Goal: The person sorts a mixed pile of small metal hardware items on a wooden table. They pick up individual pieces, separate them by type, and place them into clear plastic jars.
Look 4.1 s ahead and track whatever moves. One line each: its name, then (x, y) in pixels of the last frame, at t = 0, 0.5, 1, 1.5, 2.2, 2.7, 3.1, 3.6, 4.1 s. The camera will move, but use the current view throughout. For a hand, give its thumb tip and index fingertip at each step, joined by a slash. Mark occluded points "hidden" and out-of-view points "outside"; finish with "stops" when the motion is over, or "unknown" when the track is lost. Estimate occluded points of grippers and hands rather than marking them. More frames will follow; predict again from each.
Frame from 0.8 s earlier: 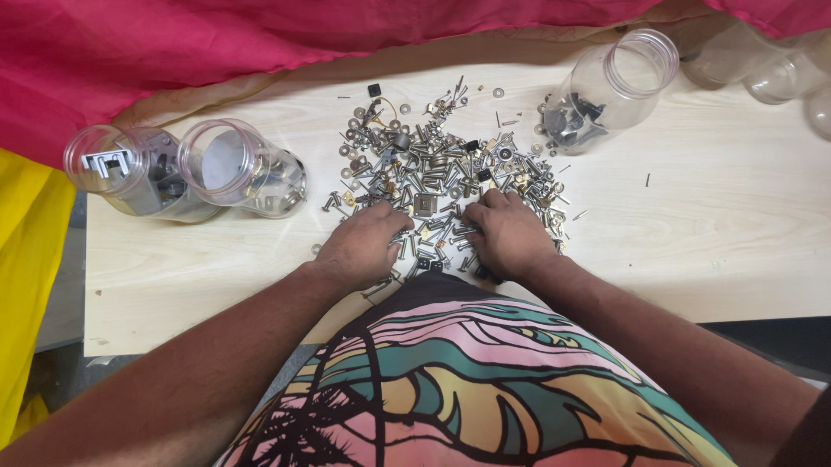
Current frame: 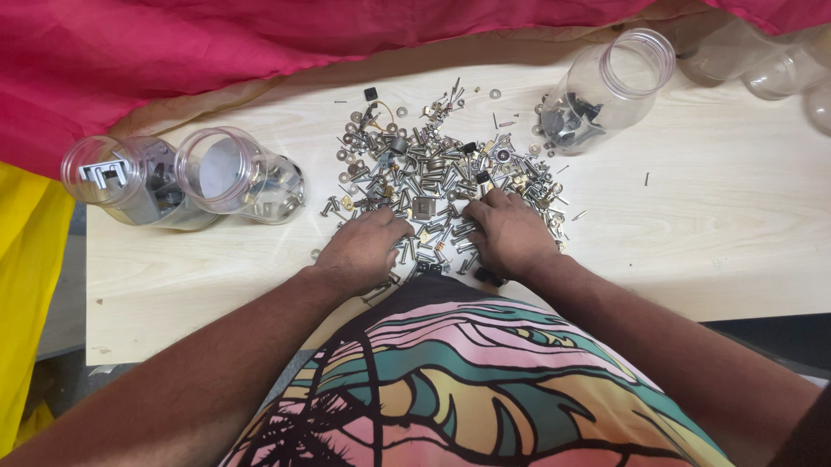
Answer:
long silver screw: hidden hidden hidden (398, 222) (382, 226) (383, 236) (365, 237) (341, 238) (418, 194)
small bunch of silver screws: hidden hidden hidden (456, 204) (475, 192) (466, 205) (459, 209) (452, 214) (441, 210)
left hand: (393, 253)/(406, 232) (394, 253)/(398, 232) (393, 251)/(397, 233) (398, 231)/(401, 216) (378, 236)/(389, 224) (379, 246)/(385, 236) (375, 240)/(379, 234) (359, 245)/(352, 242) (424, 203)/(427, 186)
right hand: (472, 236)/(468, 213) (474, 240)/(473, 223) (476, 236)/(479, 225) (460, 207)/(467, 205) (465, 199)/(461, 199) (460, 228)/(478, 230) (447, 254)/(454, 203) (455, 215)/(464, 214) (441, 184)/(438, 192)

